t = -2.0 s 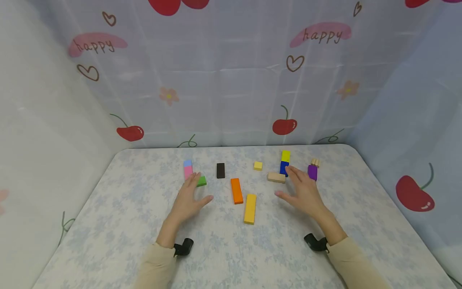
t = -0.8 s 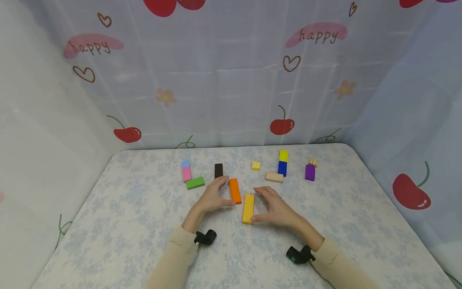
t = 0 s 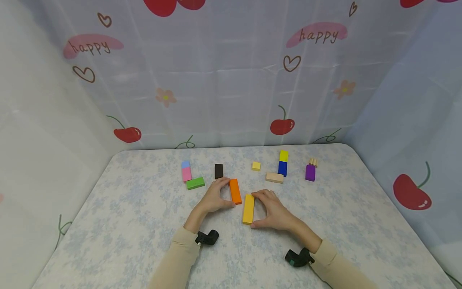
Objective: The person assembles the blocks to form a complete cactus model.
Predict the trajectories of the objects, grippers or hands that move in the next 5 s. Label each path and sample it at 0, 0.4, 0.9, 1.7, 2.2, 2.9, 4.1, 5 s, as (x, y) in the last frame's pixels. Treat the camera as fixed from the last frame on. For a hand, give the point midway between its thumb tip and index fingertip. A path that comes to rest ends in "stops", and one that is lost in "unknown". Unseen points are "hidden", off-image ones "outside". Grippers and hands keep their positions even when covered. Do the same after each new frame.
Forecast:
long orange block: (235, 191) (236, 192) (235, 192) (235, 195) (233, 200) (237, 216) (246, 239) (247, 238)
left hand: (235, 191) (235, 191) (235, 192) (235, 194) (232, 200) (237, 215) (247, 238) (248, 237)
right hand: (251, 209) (251, 209) (252, 209) (252, 209) (252, 209) (254, 203) (247, 201) (246, 202)

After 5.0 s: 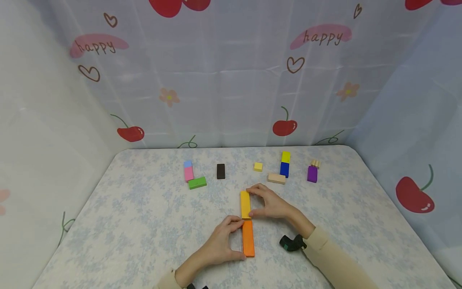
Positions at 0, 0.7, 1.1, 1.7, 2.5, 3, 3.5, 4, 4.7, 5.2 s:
small pale yellow block: (258, 167) (258, 167) (258, 167) (258, 167) (258, 167) (258, 167) (258, 166) (258, 166) (257, 167) (250, 178)
left hand: (249, 237) (249, 237) (249, 237) (248, 225) unknown
right hand: (248, 202) (248, 204) (249, 205) (249, 201) (261, 165) (262, 161) (261, 164) (261, 166) (261, 166) (253, 177)

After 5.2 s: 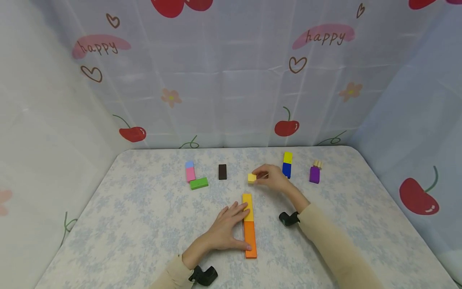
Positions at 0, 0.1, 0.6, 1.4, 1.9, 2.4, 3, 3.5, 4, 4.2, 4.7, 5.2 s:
small pale yellow block: (252, 178) (251, 180) (247, 186) stops
right hand: (255, 178) (255, 179) (250, 186) (250, 189) (250, 190) (250, 189) (261, 185) (281, 179) (289, 178) stops

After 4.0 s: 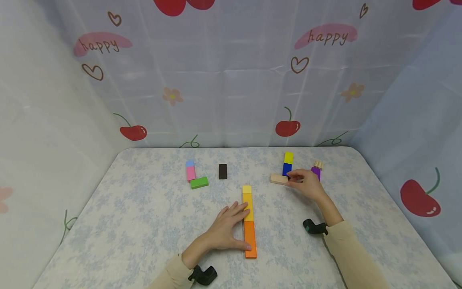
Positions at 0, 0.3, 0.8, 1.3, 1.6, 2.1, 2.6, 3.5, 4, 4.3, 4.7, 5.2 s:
natural wood block: (279, 179) (279, 179) (279, 179) (279, 179) (279, 179) (278, 183) (273, 189) (263, 198) stops
right hand: (289, 179) (289, 180) (288, 180) (287, 179) (288, 179) (287, 183) (281, 189) (272, 198) stops

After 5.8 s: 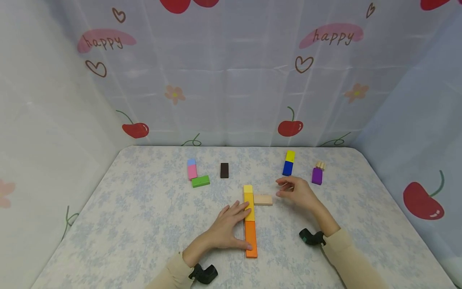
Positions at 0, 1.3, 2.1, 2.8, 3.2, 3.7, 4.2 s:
dark blue block: (288, 169) (287, 168) (286, 167) (285, 169) (278, 175) (271, 182) (270, 185)
right hand: (278, 187) (292, 168) (291, 169) (289, 170) (283, 175) (276, 182) (274, 185)

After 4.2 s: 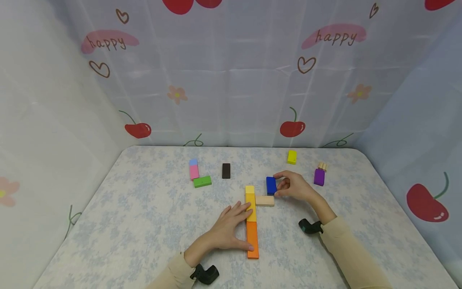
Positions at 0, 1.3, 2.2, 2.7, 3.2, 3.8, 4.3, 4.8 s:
right hand: (276, 186) (275, 189) (278, 185) (291, 160) (295, 154) (296, 156) stops

